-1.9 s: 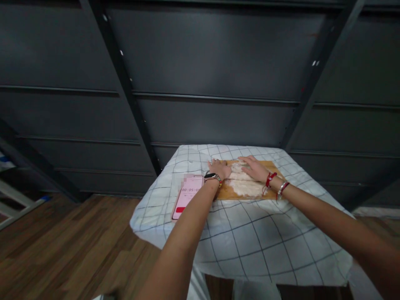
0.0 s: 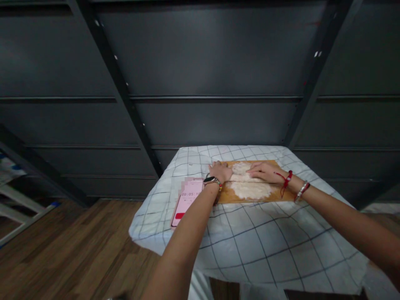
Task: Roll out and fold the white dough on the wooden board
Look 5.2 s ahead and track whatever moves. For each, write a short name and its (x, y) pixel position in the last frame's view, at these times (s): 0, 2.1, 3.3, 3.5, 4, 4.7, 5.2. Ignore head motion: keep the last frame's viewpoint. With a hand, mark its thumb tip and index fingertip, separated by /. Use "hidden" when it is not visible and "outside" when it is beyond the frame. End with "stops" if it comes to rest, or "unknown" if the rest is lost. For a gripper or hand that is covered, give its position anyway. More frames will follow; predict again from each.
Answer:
right hand: (249, 175)/(248, 179) (247, 172)/(246, 173) (241, 169)/(243, 168) (242, 170)/(248, 175) (246, 174)/(249, 178) (252, 160)/(256, 166) (247, 170)/(244, 163)

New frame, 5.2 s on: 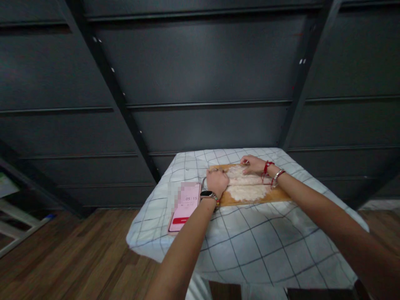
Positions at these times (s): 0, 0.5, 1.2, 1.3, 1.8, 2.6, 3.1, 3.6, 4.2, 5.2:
wooden rolling pin: (241, 181) (242, 182) (243, 180) (243, 181) (244, 181) (246, 187) stops
left hand: (224, 173)/(222, 175) (224, 174)/(222, 175) (224, 175)/(222, 165) (224, 174)/(221, 164) (224, 174)/(222, 161) (226, 177)/(221, 163) (228, 176)/(225, 166) (228, 177)/(225, 168) (228, 176)/(223, 167) (229, 175)/(224, 173)

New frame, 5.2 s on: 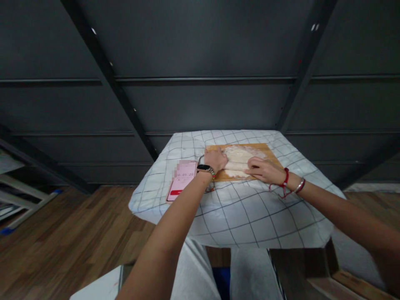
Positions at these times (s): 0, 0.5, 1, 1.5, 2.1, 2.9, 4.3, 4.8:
left hand: (224, 154)/(220, 153) (224, 152)/(219, 152) (225, 150)/(220, 151) (227, 148)/(222, 151) (224, 144)/(220, 145) (223, 144)/(219, 145) unknown
right hand: (250, 175)/(246, 176) (251, 173)/(245, 173) (249, 172)/(241, 167) (249, 169)/(243, 166) (250, 162)/(243, 161) (254, 155)/(245, 153) (234, 164)/(238, 161) (233, 158)/(237, 161)

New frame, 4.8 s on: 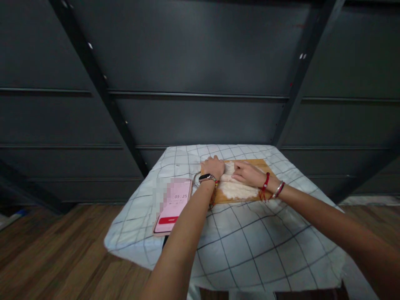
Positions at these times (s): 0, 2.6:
right hand: (232, 177)/(236, 179) (247, 165)/(243, 160)

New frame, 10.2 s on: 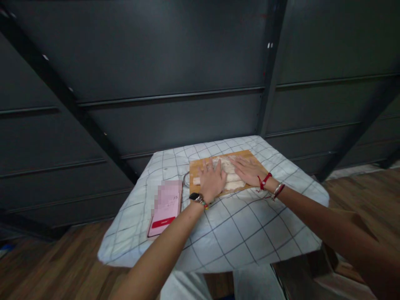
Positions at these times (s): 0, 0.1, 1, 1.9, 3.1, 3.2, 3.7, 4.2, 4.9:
left hand: (224, 172)/(220, 161) (224, 173)/(220, 161) (212, 167)/(209, 160) (212, 168)/(209, 162) (211, 169)/(210, 169) (211, 169)/(210, 169) (211, 169)/(210, 169) (211, 169)/(210, 170) (212, 169)/(205, 157)

